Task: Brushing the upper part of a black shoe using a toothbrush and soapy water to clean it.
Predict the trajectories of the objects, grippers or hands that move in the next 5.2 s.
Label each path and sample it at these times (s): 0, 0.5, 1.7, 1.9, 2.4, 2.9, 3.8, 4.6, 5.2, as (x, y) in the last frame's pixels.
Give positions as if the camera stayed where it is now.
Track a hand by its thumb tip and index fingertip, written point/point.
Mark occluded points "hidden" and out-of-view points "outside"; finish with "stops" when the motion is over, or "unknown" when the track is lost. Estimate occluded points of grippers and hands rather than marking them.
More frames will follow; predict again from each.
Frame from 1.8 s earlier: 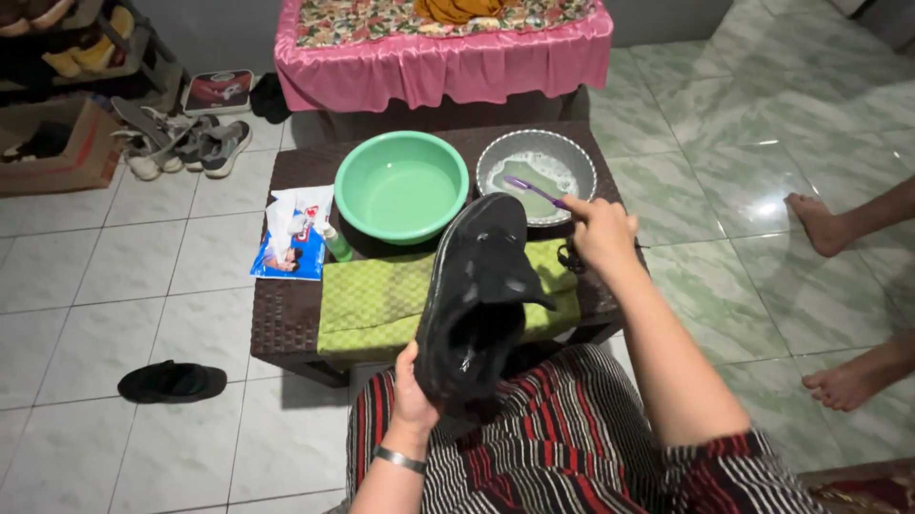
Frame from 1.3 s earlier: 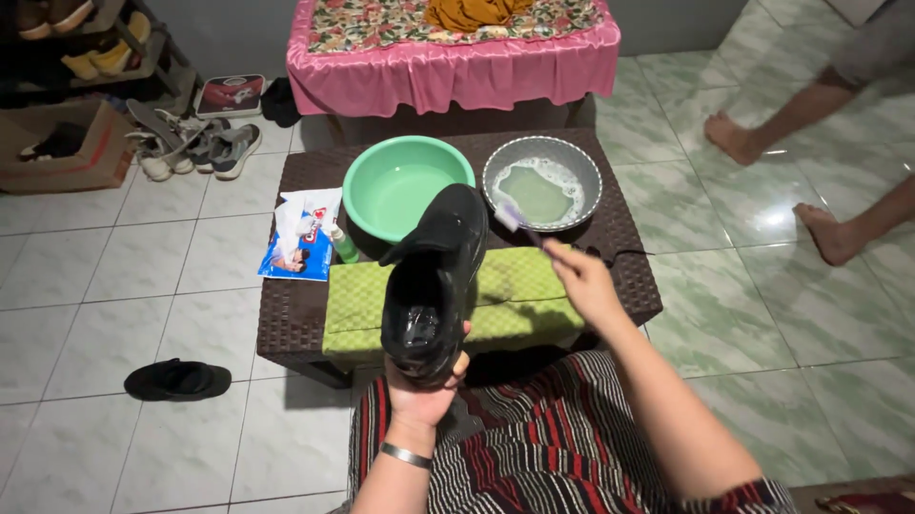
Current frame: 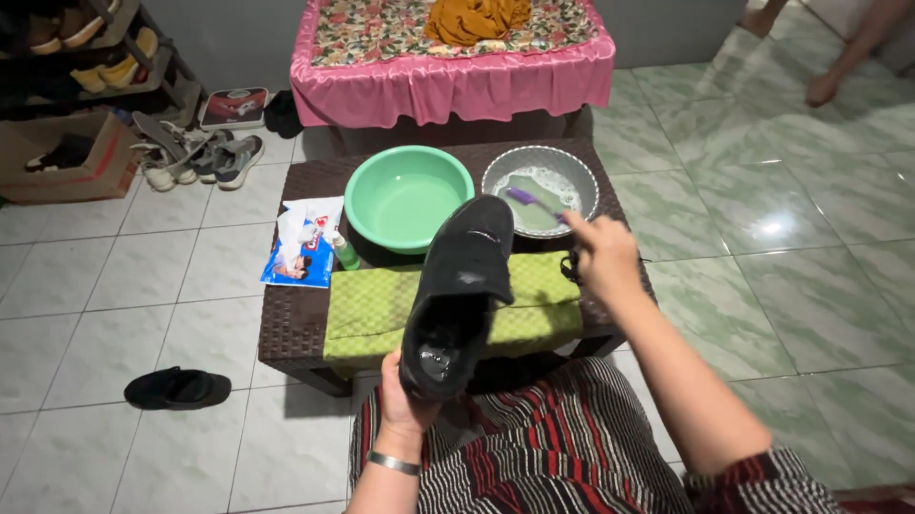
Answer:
black sneaker: (457, 297) (481, 307) (501, 332) (497, 324) (492, 320) (471, 296) (427, 286) (397, 279) (401, 290)
purple toothbrush: (543, 207) (528, 225) (535, 239) (523, 256) (545, 228) (512, 254) (481, 316) (461, 297) (521, 281)
left hand: (405, 345)/(430, 334) (419, 342)/(442, 325) (454, 354)/(457, 320) (448, 351)/(454, 317) (435, 348)/(442, 316) (413, 334)/(444, 325) (421, 337)/(389, 305) (429, 292)/(430, 300) (394, 296)/(398, 310)
right hand: (590, 247)/(565, 214) (583, 258)/(546, 224) (590, 248)/(567, 244) (566, 263)/(554, 269) (596, 272)/(571, 236) (560, 286)/(531, 258) (524, 345)/(501, 323) (492, 324)/(482, 302) (542, 307)/(534, 298)

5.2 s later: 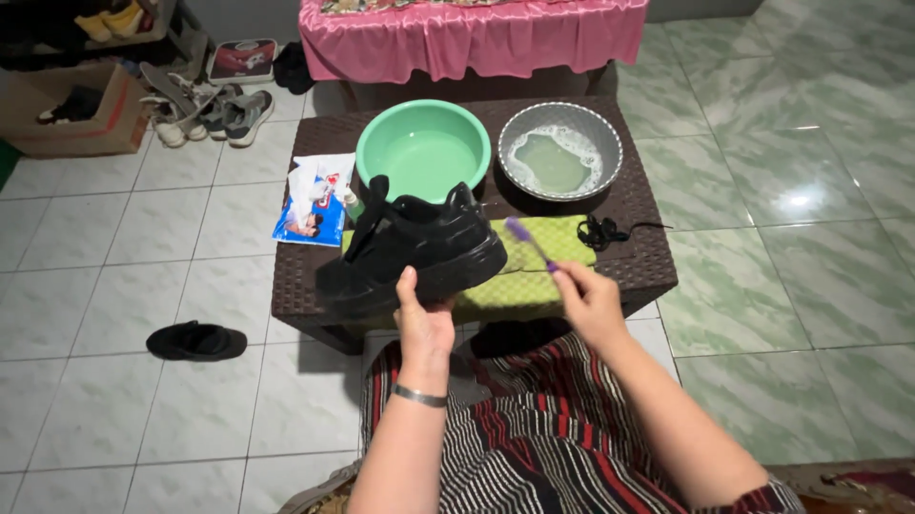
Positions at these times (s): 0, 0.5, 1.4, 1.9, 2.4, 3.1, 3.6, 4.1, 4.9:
black sneaker: (415, 254) (417, 261) (429, 286) (438, 294) (441, 296) (442, 302) (489, 302) (491, 305) (424, 214)
purple toothbrush: (538, 248) (556, 218) (520, 261) (480, 299) (552, 214) (568, 192) (499, 258) (551, 183) (475, 125)
left hand: (408, 259)/(410, 274) (420, 266)/(421, 280) (426, 286)/(465, 279) (429, 315)/(464, 291) (423, 323)/(455, 294) (422, 333)/(451, 299) (467, 327)/(464, 285) (485, 322)/(470, 284) (420, 223)/(395, 204)
right hand: (558, 276)/(550, 266) (575, 247)/(563, 241) (537, 283)/(530, 274) (506, 310)/(500, 300) (567, 246)/(561, 238) (582, 225)/(573, 220) (556, 278)/(532, 270) (587, 218)/(565, 199) (509, 144)/(491, 131)

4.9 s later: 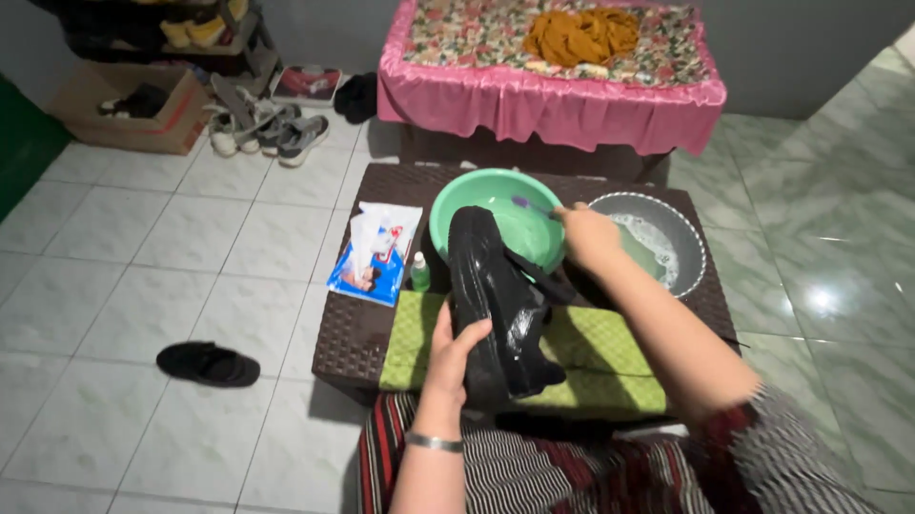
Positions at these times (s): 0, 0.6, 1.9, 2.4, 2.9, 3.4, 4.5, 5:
black sneaker: (495, 307) (516, 293) (501, 290) (499, 291) (476, 293) (479, 297) (489, 299) (494, 300)
purple toothbrush: (539, 208) (500, 282) (504, 310) (527, 230) (543, 235) (519, 254) (510, 318) (536, 236)
left hand: (495, 321)/(461, 289) (516, 319)/(492, 289) (477, 316)/(470, 283) (483, 333)/(464, 290) (432, 328)/(431, 297) (431, 328)/(433, 300) (455, 329)/(451, 297) (462, 334)/(456, 297)
right hand: (573, 232)/(554, 216) (552, 282)/(528, 276) (558, 317)/(531, 300) (569, 250)/(546, 235) (572, 240)/(571, 245) (550, 258)/(543, 249) (539, 311)/(528, 302) (562, 245)/(554, 236)

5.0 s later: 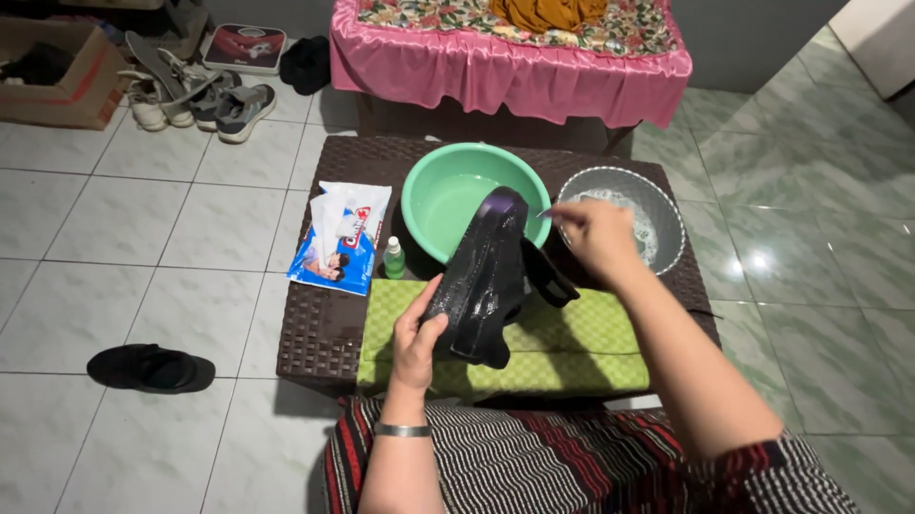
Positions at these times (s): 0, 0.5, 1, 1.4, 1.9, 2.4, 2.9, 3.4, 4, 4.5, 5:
black sneaker: (482, 278) (480, 280) (482, 276) (478, 276) (478, 274) (477, 274) (468, 266) (509, 286) (511, 300) (508, 281) (523, 266)
purple toothbrush: (526, 210) (535, 200) (557, 219) (506, 237) (555, 199) (563, 201) (498, 261) (599, 204) (618, 206) (601, 264) (562, 275)
left hand: (447, 316)/(441, 276) (446, 314)/(441, 275) (401, 298)/(437, 275) (390, 303)/(434, 276) (447, 300)/(436, 277) (431, 306)/(425, 281) (418, 309)/(429, 297) (445, 335)/(473, 317) (444, 345)/(463, 326) (460, 347)/(506, 316) (482, 322)/(537, 298)
right hand: (554, 220)/(545, 211) (565, 215)/(560, 205) (592, 233)/(588, 223) (543, 247)/(532, 241) (582, 216)/(577, 206) (592, 225)/(586, 210) (558, 290)/(527, 263) (638, 248)/(611, 220) (662, 254)/(625, 218) (630, 299)/(617, 276) (585, 314)/(578, 287)

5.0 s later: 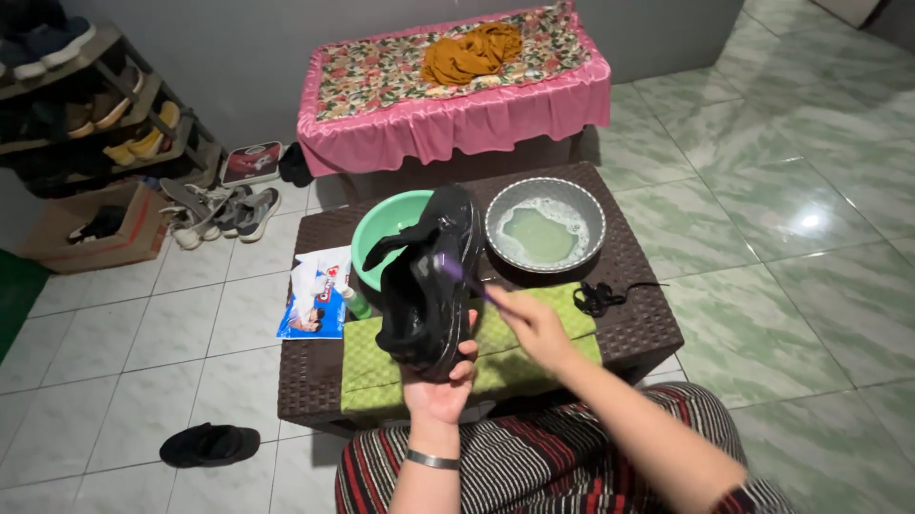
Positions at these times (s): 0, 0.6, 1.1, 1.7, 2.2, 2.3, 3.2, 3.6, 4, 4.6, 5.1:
black sneaker: (430, 283) (438, 285) (443, 283) (434, 286) (435, 286) (434, 285) (446, 294) (447, 302) (434, 306) (455, 308) (483, 310)
purple toothbrush: (472, 283) (517, 225) (515, 224) (481, 297) (515, 242) (488, 303) (478, 330) (509, 296) (492, 330) (505, 273) (465, 342)
left hand: (403, 336)/(452, 307) (419, 346)/(465, 321) (421, 343)/(471, 318) (409, 339)/(451, 311) (412, 342)/(463, 316) (409, 340)/(449, 312) (423, 335)/(464, 314) (414, 337)/(450, 327) (409, 343)/(401, 329) (429, 361)/(413, 328) (450, 371)/(441, 332)
right hand: (501, 311)/(487, 289) (538, 257)/(530, 232) (536, 261)/(529, 236) (516, 328)/(494, 308) (536, 281)/(528, 258) (525, 330)/(506, 311) (512, 357)/(490, 335) (566, 315)/(538, 298) (560, 337)/(526, 323) (572, 283)/(538, 271) (526, 324)/(486, 316)

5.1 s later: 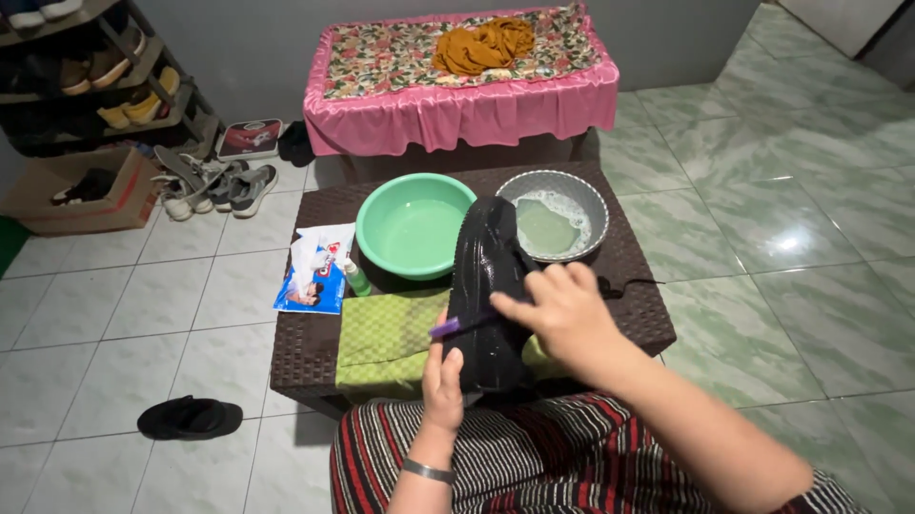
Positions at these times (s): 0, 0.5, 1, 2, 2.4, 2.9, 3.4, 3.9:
black sneaker: (489, 293) (498, 305) (486, 301) (452, 287) (452, 287) (447, 279) (447, 286) (435, 285)
purple toothbrush: (472, 321) (514, 239) (558, 204) (518, 249) (538, 200) (539, 195) (516, 231) (515, 235)
left hand: (454, 350)/(445, 312) (442, 354)/(440, 317) (416, 354)/(427, 320) (415, 343)/(463, 323) (420, 350)/(465, 328) (422, 350)/(470, 326) (407, 345)/(472, 321) (403, 347)/(464, 321)
right hand: (534, 307)/(495, 297) (589, 271)/(539, 241) (609, 257)/(581, 214) (559, 287)/(541, 259) (559, 243)/(552, 215) (558, 236)/(551, 207) (547, 271)/(535, 244) (544, 276)/(533, 250)

